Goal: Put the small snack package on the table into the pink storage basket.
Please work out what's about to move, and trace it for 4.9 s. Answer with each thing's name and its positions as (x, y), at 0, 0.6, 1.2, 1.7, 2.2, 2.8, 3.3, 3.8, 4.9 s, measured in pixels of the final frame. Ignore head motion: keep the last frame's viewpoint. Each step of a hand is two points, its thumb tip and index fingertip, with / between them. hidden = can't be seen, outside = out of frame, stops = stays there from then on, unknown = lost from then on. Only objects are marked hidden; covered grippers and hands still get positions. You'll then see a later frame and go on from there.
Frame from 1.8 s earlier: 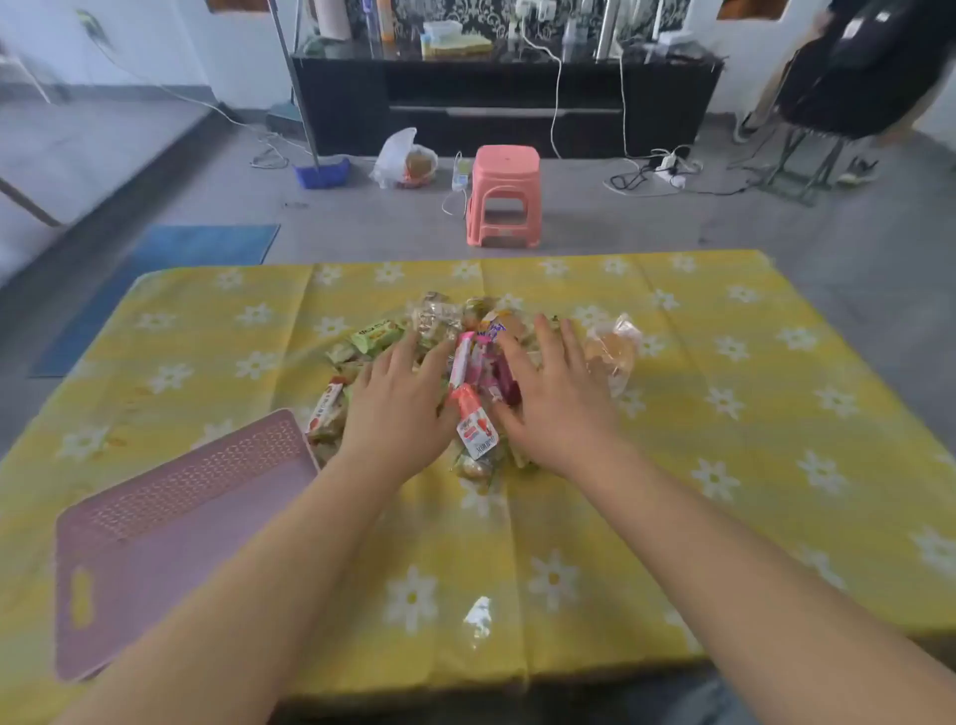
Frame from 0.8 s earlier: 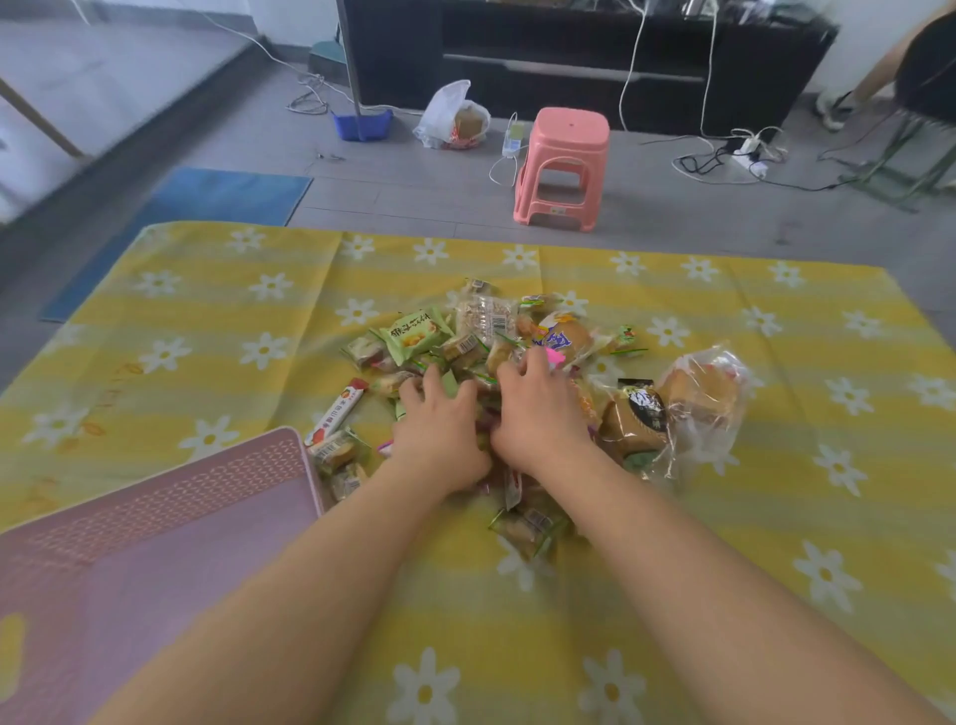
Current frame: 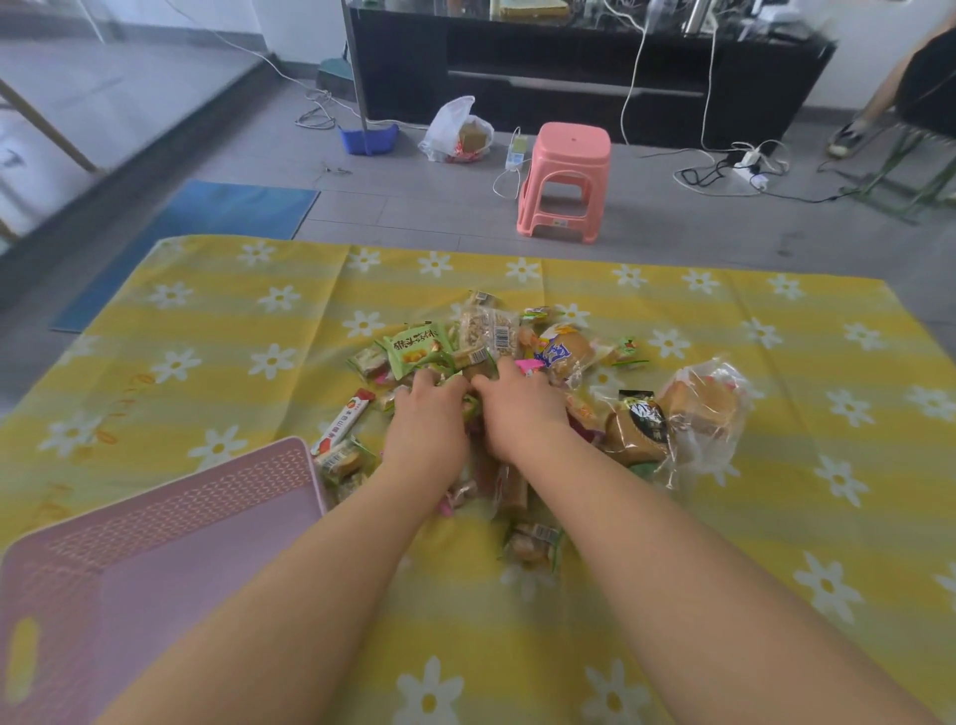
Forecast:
handful of green and maroon snack packets: (472, 407) (471, 379) (200, 467) (166, 597) (100, 612) stops
handful of pink and green candies: hidden hidden hidden (460, 415) (460, 415) (460, 415) (439, 396) (443, 385) (207, 585)
left hand: (441, 422)/(464, 383) (438, 399)/(464, 344) (138, 471)/(149, 399) (105, 612)/(103, 515) (246, 481)/(254, 408) (419, 414)/(416, 351) (396, 408)/(412, 343) (411, 393)/(419, 381) (99, 535)/(67, 447)
right hand: (495, 425)/(484, 387) (551, 393)/(503, 359) (245, 488)/(161, 461) (187, 603)/(108, 517) (338, 475)/(321, 385) (454, 422)/(463, 346) (467, 419)/(453, 374) (471, 411)/(461, 380) (141, 609)/(181, 479)

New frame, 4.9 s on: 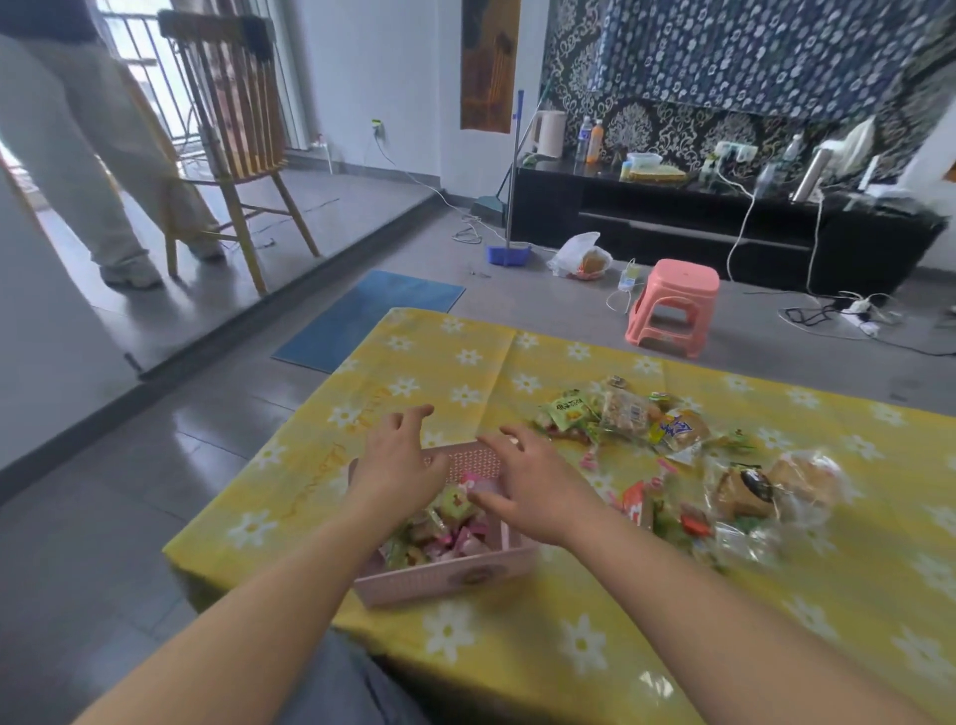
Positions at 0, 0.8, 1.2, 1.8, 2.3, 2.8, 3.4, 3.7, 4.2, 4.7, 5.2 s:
red and white snack packet: (635, 504) (653, 482) (651, 481) (642, 481) (641, 482) (657, 454) (489, 459) (483, 508) (489, 523) stops
small bunch of green and pink candies: hidden (559, 497) (566, 505) (577, 519) (603, 491) (614, 448) (438, 458) (441, 500) hidden hidden hidden
left hand: (442, 449)/(428, 402) (574, 472)/(554, 424) (607, 487)/(589, 445) (636, 504)/(616, 476) (625, 506)/(616, 488) (629, 468)/(633, 448) (443, 463)/(444, 440) (430, 515)/(423, 450) (400, 503)/(422, 453) (408, 511)/(431, 482) (399, 550)/(419, 567)
right hand: (469, 486)/(481, 430) (637, 499)/(659, 458) (649, 494)/(647, 463) (631, 499)/(642, 461) (635, 499)/(647, 466) (651, 466)/(662, 432) (476, 482)/(490, 430) (485, 478)/(475, 439) (484, 485)/(468, 477) (453, 499)/(450, 478) (477, 515)/(471, 499)

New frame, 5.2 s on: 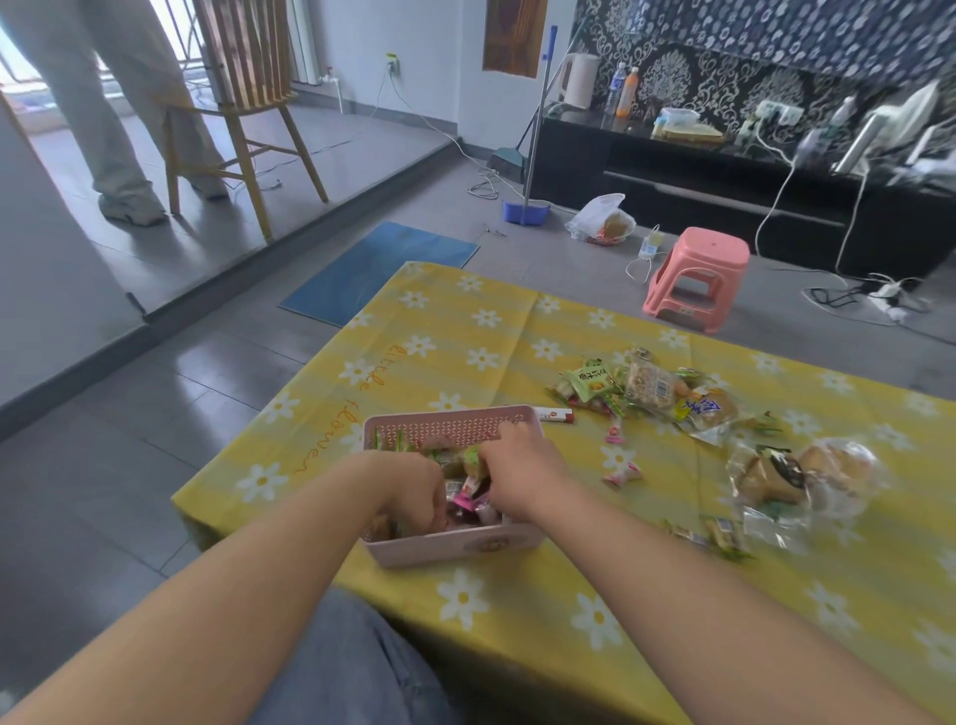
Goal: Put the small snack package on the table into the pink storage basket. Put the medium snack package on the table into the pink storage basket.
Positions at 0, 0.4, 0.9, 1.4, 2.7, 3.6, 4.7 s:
white stick packet with red ends: (553, 414) (553, 414) (553, 414) (553, 414) (553, 414) (578, 393) (554, 402)
pair of brown candies in green-edged wrappers: (711, 535) (711, 535) (711, 535) (711, 535) (688, 520) (664, 444) (652, 452)
pink twist-wrapped candy: (623, 475) (623, 475) (623, 475) (623, 475) (629, 463) (596, 428) (596, 430)
left hand: (415, 515)/(435, 533) (422, 473)/(446, 452) (432, 453)/(421, 461) (442, 451)/(427, 439) (663, 460)/(641, 425) (625, 427)/(601, 378) (596, 414)/(582, 406)
right hand: (496, 485)/(490, 468) (472, 482)/(474, 457) (474, 464)/(475, 444) (500, 449)/(481, 431) (662, 530)/(666, 491) (646, 451)/(652, 436) (633, 458)/(646, 455)

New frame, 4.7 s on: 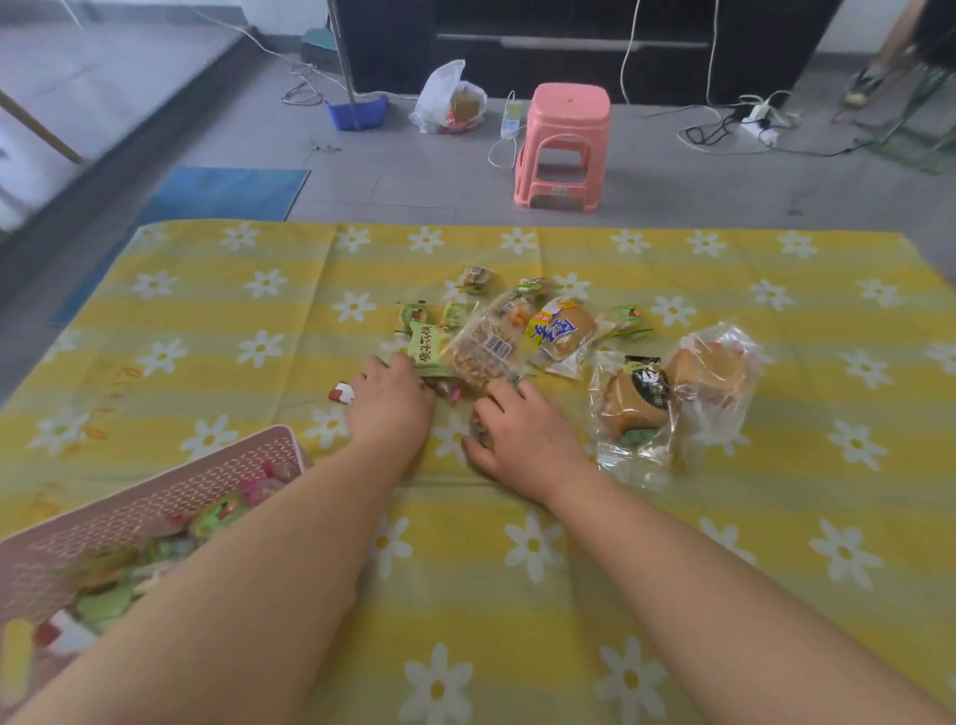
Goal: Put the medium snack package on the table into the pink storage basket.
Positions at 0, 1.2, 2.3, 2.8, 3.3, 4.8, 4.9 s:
white stick packet with red ends: (345, 393) (120, 520) hidden hidden hidden hidden hidden
bunch of green-wrapped candies: (436, 314) (436, 314) (436, 314) (436, 314) (436, 314) (453, 321) (457, 322)
small orange-brown wrapped candies: (524, 300) (524, 300) (524, 300) (524, 300) (524, 300) (512, 318) (514, 317)
pair of brown candies in green-edged wrappers: (481, 428) (43, 702) (85, 705) hidden hidden hidden hidden
pink twist-wrapped candy: (445, 390) (110, 484) hidden hidden hidden hidden hidden
left hand: (419, 383)/(400, 377) (147, 501)/(124, 478) (101, 683)/(135, 636) (146, 570)/(141, 492) (177, 560)/(222, 523) (447, 333)/(434, 314) (460, 333)/(436, 310)
right hand: (469, 435)/(489, 421) (161, 570)/(174, 520) (182, 617)/(175, 573) (242, 513)/(215, 485) (210, 569)/(211, 515) (500, 339)/(509, 300) (498, 334)/(508, 284)

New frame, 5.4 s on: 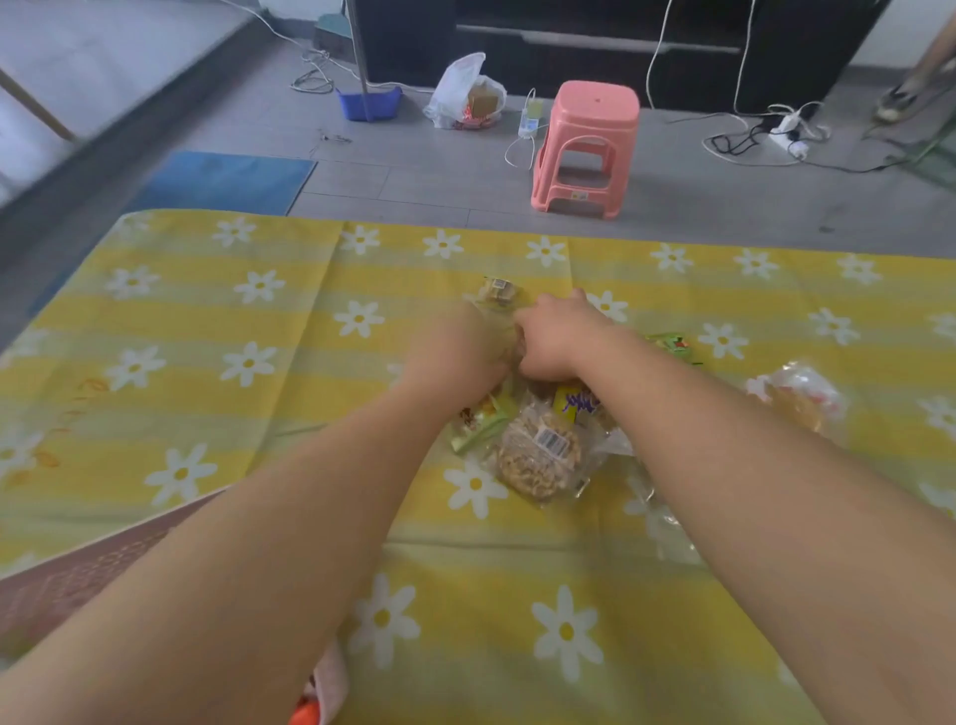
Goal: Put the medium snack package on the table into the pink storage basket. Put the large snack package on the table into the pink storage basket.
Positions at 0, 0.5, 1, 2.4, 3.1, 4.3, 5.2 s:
flat green snack packet: (481, 425) (481, 425) (481, 425) (481, 425) (481, 425) (469, 426) (501, 299)
clear-wrapped grain cake: (541, 453) (541, 453) (541, 453) (541, 453) (541, 453) (515, 470) (643, 310)
green twist-wrapped candy: (671, 350) (671, 350) (671, 350) (671, 350) (671, 350) (671, 350) (696, 308)
bunch of green-wrapped candies: (485, 338) (432, 317) (236, 446) (7, 678) outside hidden hidden
small orange-brown wrapped candies: (521, 338) (519, 348) (301, 535) outside hidden hidden hidden
left hand: (507, 361)/(475, 332) (450, 336)/(421, 313) (271, 476)/(224, 431) outside outside (446, 473)/(452, 416) (516, 317)/(497, 278)
right hand: (525, 354)/(528, 340) (530, 345)/(534, 338) (361, 510)/(358, 484) outside/(118, 686) outside (502, 505)/(522, 452) (631, 332)/(668, 295)

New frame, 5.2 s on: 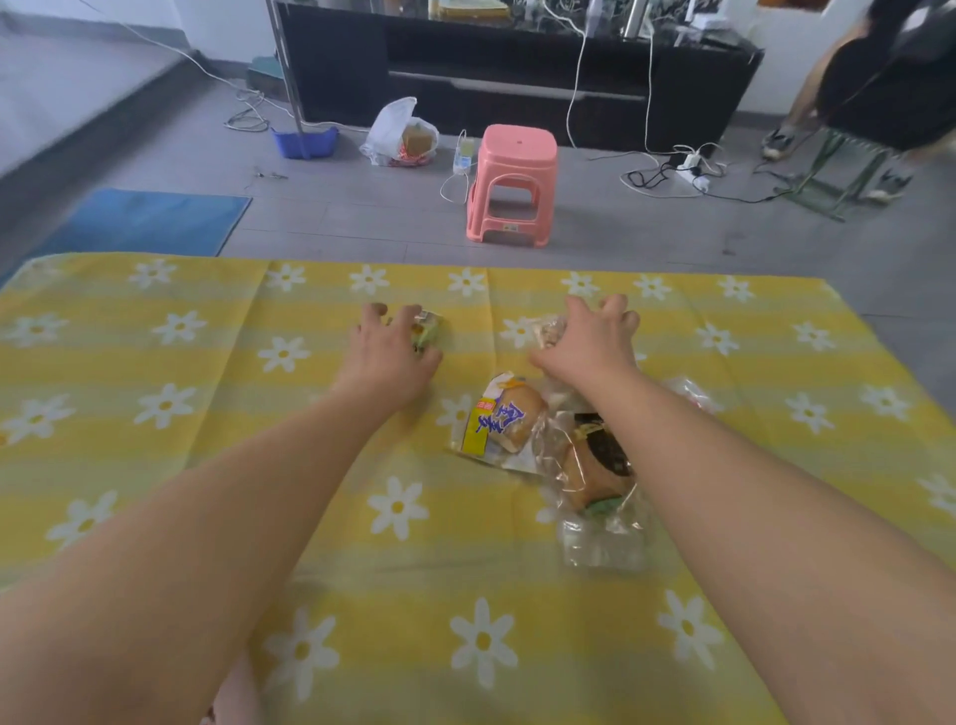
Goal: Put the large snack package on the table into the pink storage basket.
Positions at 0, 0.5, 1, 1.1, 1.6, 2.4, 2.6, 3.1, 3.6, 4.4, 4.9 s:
flat green snack packet: (423, 329) (434, 339) (447, 350) (449, 352) (215, 423) outside outside outside hidden hidden hidden
clear-wrapped grain cake: (550, 333) (550, 359) (557, 335) (543, 332) (393, 427) outside outside outside outside outside outside
left hand: (432, 345)/(414, 310) (466, 373)/(462, 335) (456, 380)/(453, 343) (457, 375)/(452, 339) (268, 428)/(242, 385) outside outside outside outside outside outside
right hand: (537, 354)/(569, 319) (536, 391)/(558, 331) (525, 371)/(560, 298) (512, 370)/(543, 293) (363, 457)/(411, 344) outside/(12, 612) outside/(25, 596) outside outside outside outside

